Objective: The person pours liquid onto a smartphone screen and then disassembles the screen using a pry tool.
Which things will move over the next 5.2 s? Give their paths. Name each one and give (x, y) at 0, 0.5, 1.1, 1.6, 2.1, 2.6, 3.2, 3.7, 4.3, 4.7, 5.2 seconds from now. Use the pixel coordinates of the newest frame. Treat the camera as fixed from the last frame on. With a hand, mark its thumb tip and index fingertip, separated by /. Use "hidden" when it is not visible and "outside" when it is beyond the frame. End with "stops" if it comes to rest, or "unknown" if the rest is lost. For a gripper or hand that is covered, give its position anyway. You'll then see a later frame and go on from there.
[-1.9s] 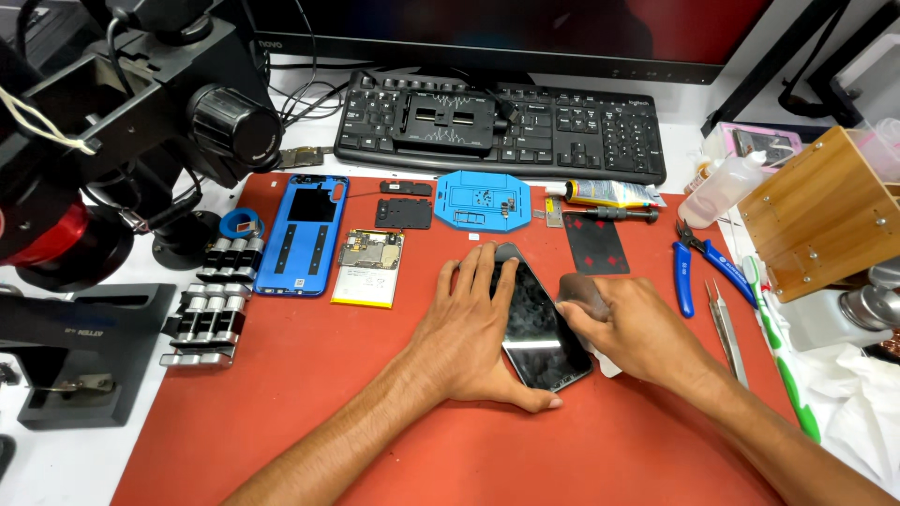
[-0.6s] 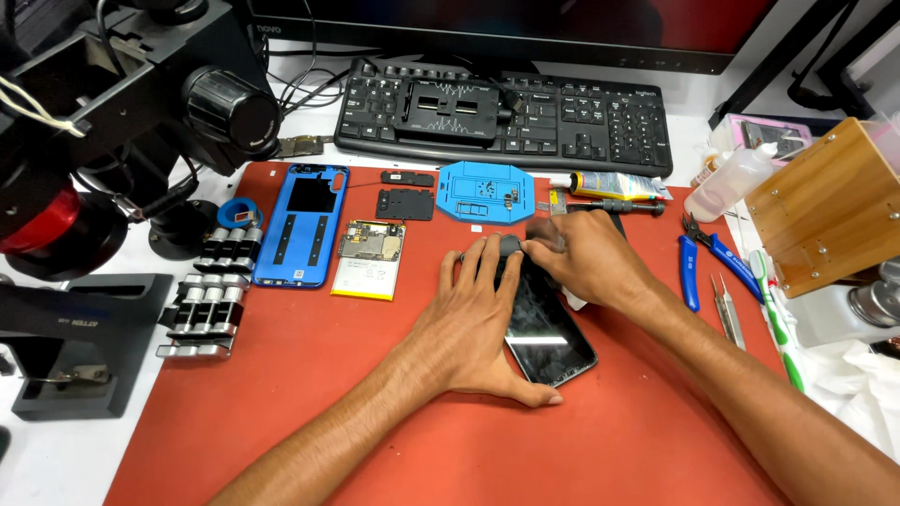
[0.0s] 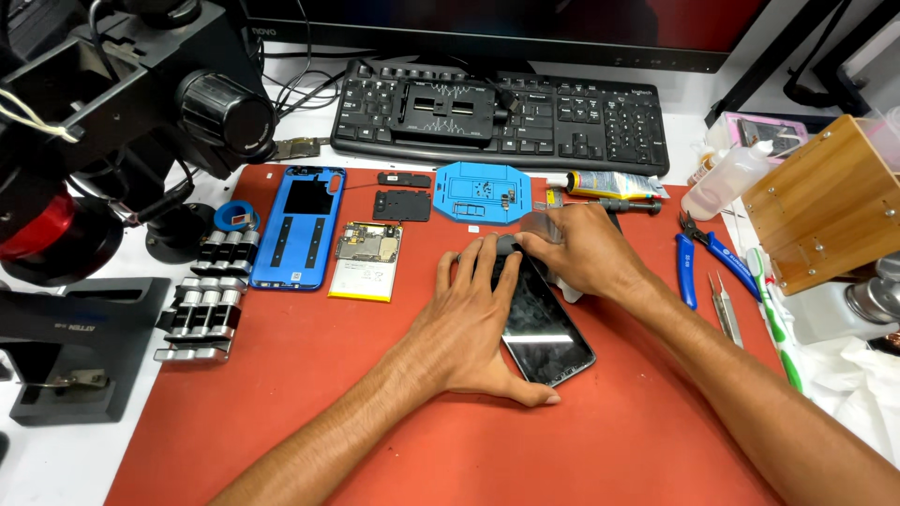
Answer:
flat metal pry tool: (551, 253) (556, 256) (557, 258) (549, 250) (546, 247) (540, 239) (561, 268) (592, 313) (586, 308) (545, 251) (553, 257)
right hand: (523, 233)/(557, 254) (530, 236)/(572, 257) (531, 241)/(565, 263) (523, 233)/(554, 253) (517, 232)/(549, 251) (512, 221)/(540, 249) (536, 251)/(542, 259) (565, 296)/(612, 307) (559, 286)/(597, 302) (520, 233)/(561, 250) (526, 240)/(557, 264)

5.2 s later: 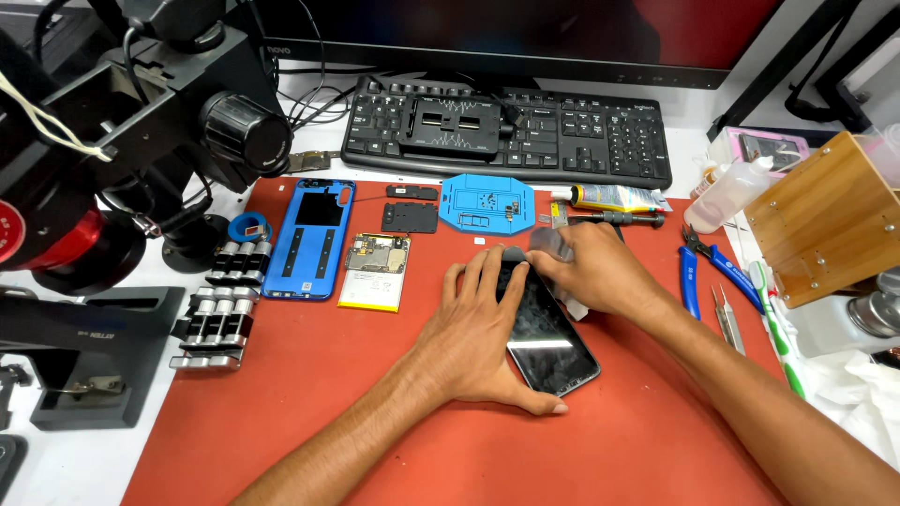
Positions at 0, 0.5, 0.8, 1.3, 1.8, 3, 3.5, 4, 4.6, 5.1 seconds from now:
black-screened smartphone: (541, 323) (543, 324) (537, 325) (550, 333) (532, 306) (514, 311) stops
flat metal pry tool: (557, 268) (618, 290) (619, 279) (648, 272) (653, 266) (579, 294) (567, 288) (565, 287) (565, 296) (560, 292)
left hand: (562, 414)/(522, 260) (545, 413)/(536, 266) (515, 373)/(568, 294) (543, 388)/(566, 305) (570, 329)/(531, 257) (538, 281)/(485, 238) (528, 403)/(510, 256) (526, 399)/(505, 256) (527, 398)/(507, 259) (539, 400)/(507, 259)
right hand: (531, 252)/(562, 275) (592, 268)/(625, 302) (600, 251)/(597, 277) (627, 249)/(613, 264) (623, 256)/(622, 260) (556, 281)/(556, 294) (544, 266)/(553, 288) (544, 262)/(558, 289) (545, 276)/(554, 303) (542, 274)/(556, 300)

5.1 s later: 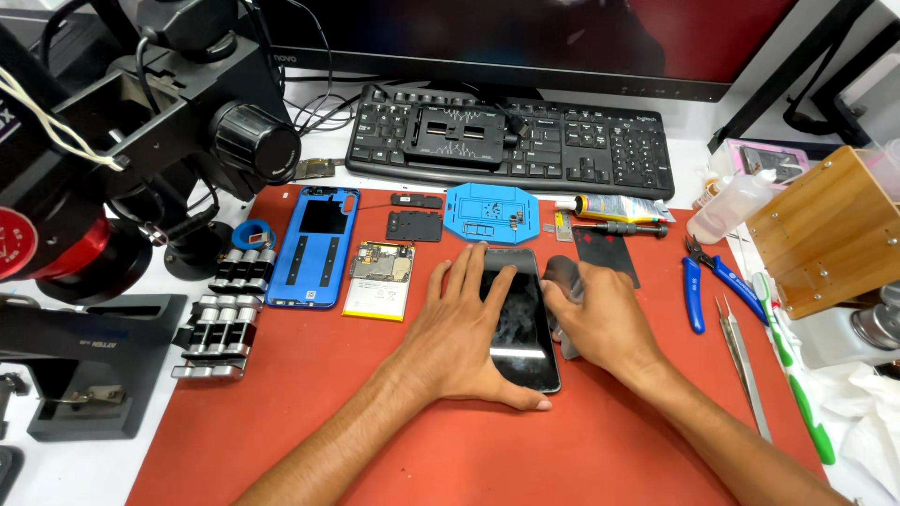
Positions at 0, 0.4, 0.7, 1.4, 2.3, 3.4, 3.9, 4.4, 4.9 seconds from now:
flat metal pry tool: (564, 301) (562, 295) (560, 284) (555, 268) (566, 318) (572, 341) (560, 300) (566, 325) (580, 369)
right hand: (546, 283)/(560, 308) (547, 275)/(564, 300) (543, 264)/(549, 285) (540, 247)/(555, 270) (551, 301)/(568, 322) (558, 322)/(585, 349) (548, 280)/(570, 303) (554, 305)/(585, 325) (565, 349)/(589, 377)

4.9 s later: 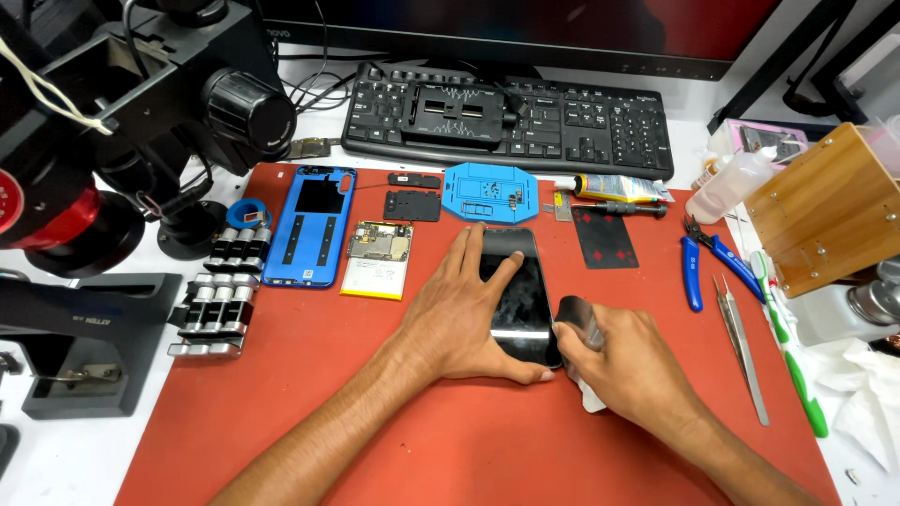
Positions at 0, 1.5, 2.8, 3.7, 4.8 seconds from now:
flat metal pry tool: (581, 347) (561, 261) (562, 270) (576, 328) (569, 279)
right hand: (566, 327)/(590, 354) (544, 243)/(555, 267) (547, 250)/(575, 275) (561, 307)/(597, 329) (548, 256)/(577, 281)

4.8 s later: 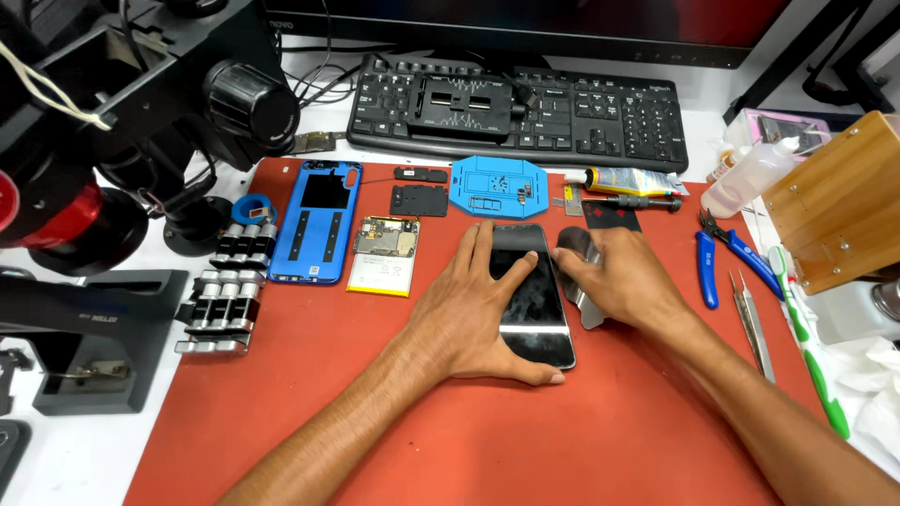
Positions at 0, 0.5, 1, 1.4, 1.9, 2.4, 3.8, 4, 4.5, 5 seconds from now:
flat metal pry tool: (579, 274) (598, 313) (604, 323) (594, 323) (598, 315) (599, 324) (572, 266) (588, 327) (615, 286) (601, 263)
right hand: (558, 250)/(587, 277) (565, 291)/(611, 315) (566, 301)/(621, 318) (567, 296)/(612, 330) (571, 288)/(607, 321) (566, 297)/(618, 324) (556, 245)/(587, 270) (573, 305)/(615, 333) (575, 275)/(578, 279) (580, 287)/(576, 275)

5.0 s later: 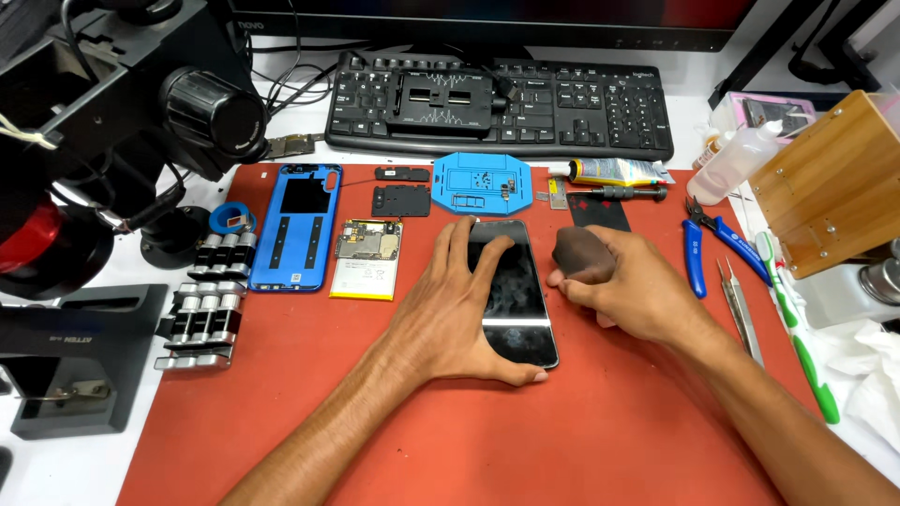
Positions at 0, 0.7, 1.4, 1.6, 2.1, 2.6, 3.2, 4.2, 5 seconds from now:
flat metal pry tool: (586, 259) (604, 222) (631, 216) (639, 213) (617, 246) (565, 266) (565, 266) (563, 251) (562, 251)
right hand: (566, 283)/(562, 272) (578, 241)/(603, 225) (600, 244)/(617, 218) (598, 229)/(621, 223) (588, 219)/(591, 228) (542, 238)/(555, 265) (542, 238)/(564, 266) (543, 221)/(553, 247) (537, 231)/(561, 255)

